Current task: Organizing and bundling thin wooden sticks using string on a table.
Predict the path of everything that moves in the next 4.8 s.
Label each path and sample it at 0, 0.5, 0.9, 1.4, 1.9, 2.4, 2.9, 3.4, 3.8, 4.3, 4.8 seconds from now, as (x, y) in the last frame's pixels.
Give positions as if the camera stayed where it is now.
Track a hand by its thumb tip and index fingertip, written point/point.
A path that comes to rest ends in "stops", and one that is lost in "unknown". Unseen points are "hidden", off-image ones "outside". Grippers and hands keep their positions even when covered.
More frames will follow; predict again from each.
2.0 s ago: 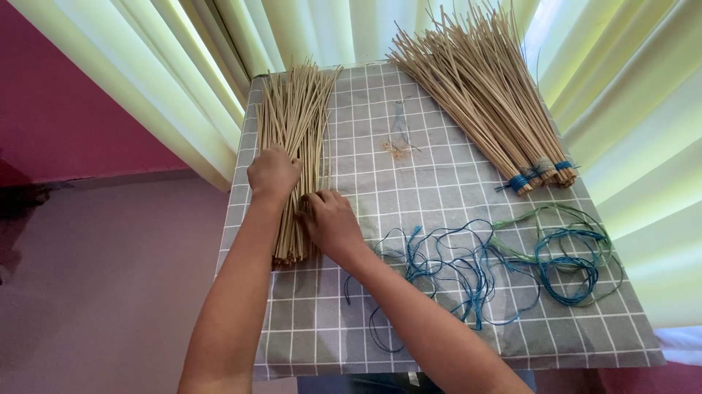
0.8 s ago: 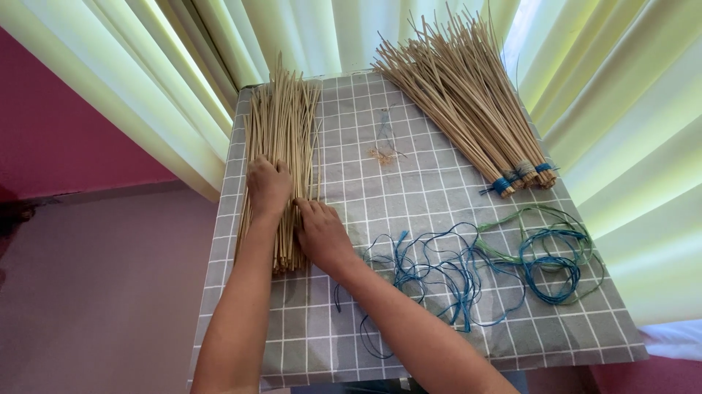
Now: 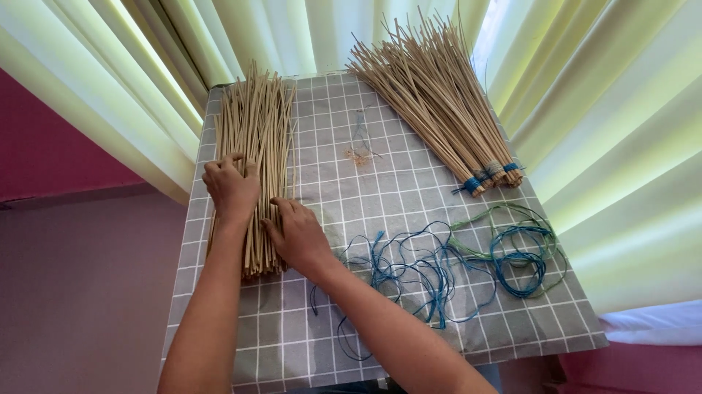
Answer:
pile of loose wooden sticks: (253, 173) (255, 174) (257, 174) (257, 175) (256, 174) (258, 174) (258, 173) (260, 173) (259, 173) (265, 182) (265, 182)
left hand: (250, 162)/(241, 158) (255, 164)/(236, 155) (247, 168)/(238, 154) (225, 166)/(219, 167) (253, 168)/(230, 162) (253, 161)/(235, 155) (263, 155)/(232, 156) (253, 159)/(232, 156) (258, 157)/(231, 158) (257, 146)/(237, 136) (326, 165)/(318, 145)
right hand: (267, 219)/(273, 200) (267, 218)/(260, 190) (258, 226)/(262, 201) (247, 235)/(255, 195) (265, 231)/(264, 202) (270, 222)/(269, 195) (284, 213)/(287, 195) (282, 218)/(284, 200) (280, 216)/(283, 197) (280, 197)/(284, 181) (397, 115)/(363, 123)

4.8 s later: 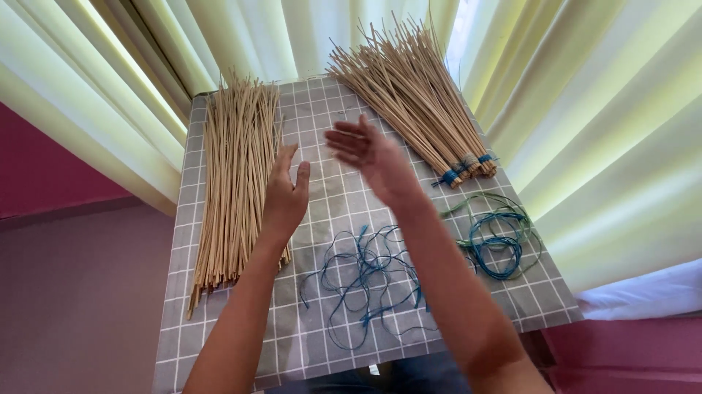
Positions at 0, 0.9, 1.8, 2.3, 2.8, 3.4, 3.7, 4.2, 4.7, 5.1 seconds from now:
bundle of thin wooden sticks: (401, 123) (401, 123) (401, 123) (412, 111) (389, 131) (348, 152) (356, 152) (367, 155) (363, 156) (372, 158)
blue string: (449, 176) (449, 176) hidden hidden (440, 261) (389, 288) (377, 291) (369, 291) stops
left hand: (305, 164)/(297, 146) (355, 252)/(362, 245) (352, 251)/(360, 249) (352, 253)/(359, 251) (379, 230)/(389, 209) (383, 196)/(385, 206) (386, 202)/(385, 212) (388, 207)/(386, 217) (385, 207)/(385, 217) (391, 214)/(388, 227)
right hand: (368, 115)/(338, 123) (485, 108)/(489, 123) (432, 165)/(450, 155) (429, 148)/(449, 145) (440, 205)/(413, 220) (406, 286)/(393, 275) (398, 299)/(385, 291) (397, 297)/(387, 292) (393, 304)/(379, 295) (395, 303)/(384, 296)

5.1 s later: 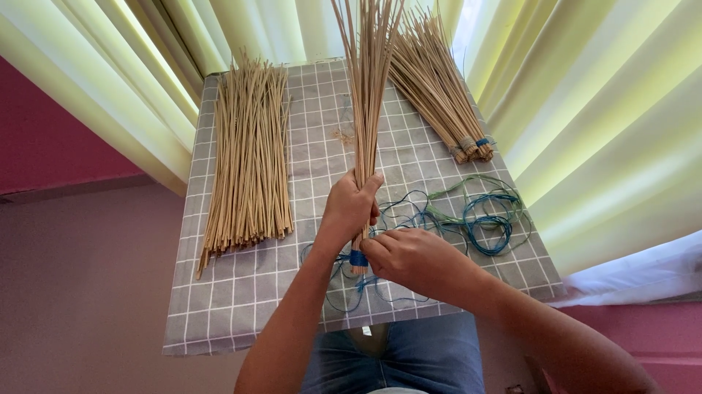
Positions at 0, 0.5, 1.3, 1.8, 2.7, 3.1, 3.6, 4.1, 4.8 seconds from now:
bundle of thin wooden sticks: (365, 131) (353, 137) (351, 139) (338, 139) (331, 149) (325, 151) (269, 122) (175, 122) (208, 131)
blue string: (359, 258) (360, 255) (354, 255) (358, 243) (356, 239) (356, 233) (366, 220) (355, 207) (365, 213)
left hand: (379, 176)/(376, 190) (372, 175)/(370, 186) (368, 176)/(370, 188) (359, 165)/(361, 175) (347, 161)/(352, 171) (341, 158)/(347, 166) (319, 146)/(322, 156) (228, 127)/(235, 133) (264, 156)/(267, 156)
right hand: (379, 257)/(370, 250) (369, 252)/(370, 246) (372, 247)/(357, 242) (375, 240)/(370, 233) (377, 239)/(375, 235) (391, 239)/(395, 235) (398, 201)/(368, 201) (402, 191)/(392, 198) (389, 212)/(380, 195)

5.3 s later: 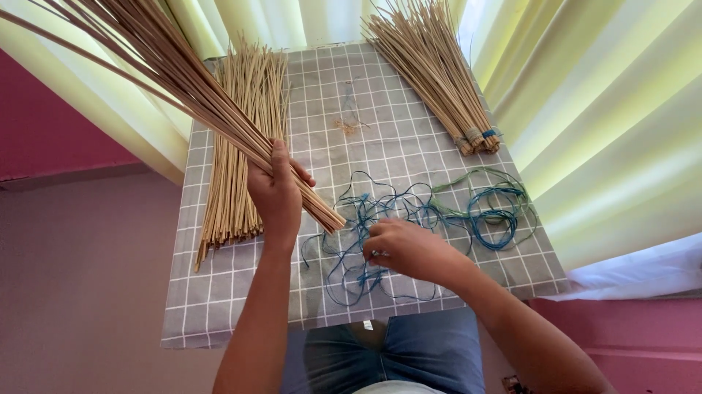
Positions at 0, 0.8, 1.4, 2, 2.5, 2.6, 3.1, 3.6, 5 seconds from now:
bundle of thin wooden sticks: (225, 118) (342, 136) (282, 102) (242, 110) (254, 130) (255, 130) (258, 133) hidden hidden
blue string: (371, 228) (367, 215) (364, 206) stops
left hand: (279, 145)/(281, 147) (369, 174)/(381, 180) (314, 129)/(311, 150) (251, 125)/(237, 126) (265, 135)/(238, 124) (269, 133)/(240, 127) (270, 126)/(240, 126) (265, 130)/(236, 115) (253, 127)/(250, 116)
right hand: (373, 262)/(369, 259) (370, 219)/(354, 225) (317, 219)/(334, 211) (280, 166)/(287, 168) (270, 159)/(272, 141) (266, 161)/(269, 142) (263, 170)/(273, 150) (262, 166)/(272, 150) (250, 171)/(259, 149)

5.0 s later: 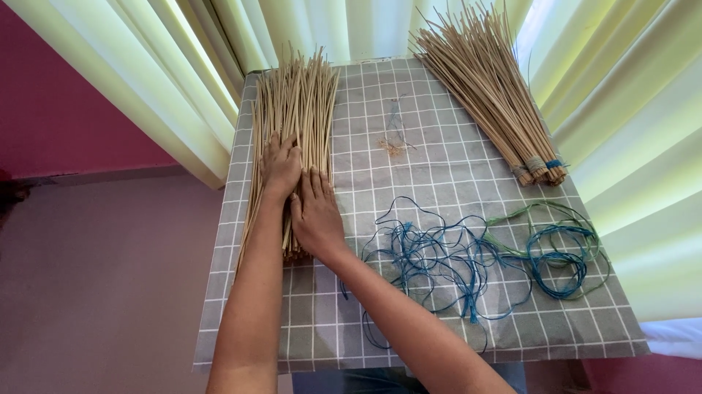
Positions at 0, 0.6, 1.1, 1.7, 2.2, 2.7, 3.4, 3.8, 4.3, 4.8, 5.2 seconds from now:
bundle of thin wooden sticks: (491, 103) (491, 103) (491, 103) (491, 103) (491, 103) (491, 103) (491, 103) (491, 103) (494, 96) (520, 86) (419, 141)
gray string: (535, 165) (535, 165) (535, 165) (535, 165) (535, 165) (535, 165) (535, 165) (535, 165) (524, 198) (506, 246) (486, 303)
left hand: (298, 147)/(294, 134) (307, 140)/(280, 134) (264, 131)/(255, 135) (301, 141)/(274, 130) (294, 135)/(271, 131) (291, 133)/(267, 131) (360, 138)/(358, 111) (324, 113)/(344, 108) (406, 271)/(416, 269) (407, 289)/(416, 289) (384, 234)/(439, 211)
right hand: (294, 197)/(304, 173) (297, 199)/(308, 173) (295, 195)/(308, 173) (276, 199)/(304, 170) (287, 193)/(306, 168) (334, 186)/(333, 171) (393, 109)/(350, 117) (442, 120)/(440, 109) (511, 145)/(536, 133) (528, 135)/(562, 123) (475, 228)/(462, 253)

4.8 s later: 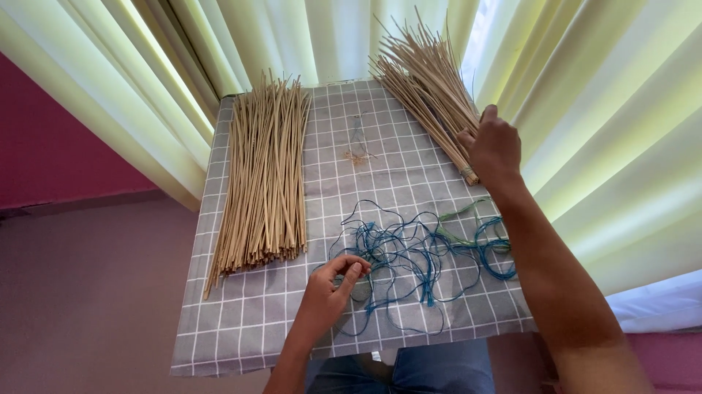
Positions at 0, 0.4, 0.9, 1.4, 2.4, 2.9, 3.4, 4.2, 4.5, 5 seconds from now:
bundle of thin wooden sticks: (452, 96) (362, 141) (330, 175) (339, 177) (328, 176) (293, 173) (270, 176) (280, 182) (283, 183) (290, 183)
gray string: (444, 228) (424, 273) (365, 308) (354, 313) (361, 297) (373, 333) (501, 200) (408, 250) (411, 258) (408, 261)
left hand: (361, 268)/(369, 268) (332, 216)/(382, 198) (341, 191)/(353, 206) (345, 193)/(358, 210) (330, 192)/(346, 206) (305, 189)/(324, 199) (282, 192)/(300, 205) (291, 202)/(303, 216) (293, 202)/(304, 216) (303, 204)/(313, 218)
right hand: (460, 136)/(485, 124) (410, 209)/(401, 231) (375, 273)/(368, 262) (369, 310)/(358, 300) (380, 267)/(369, 268) (372, 303)/(366, 319) (577, 47)/(552, 64) (412, 238)/(411, 244) (421, 259)/(412, 251) (419, 276)/(415, 268)

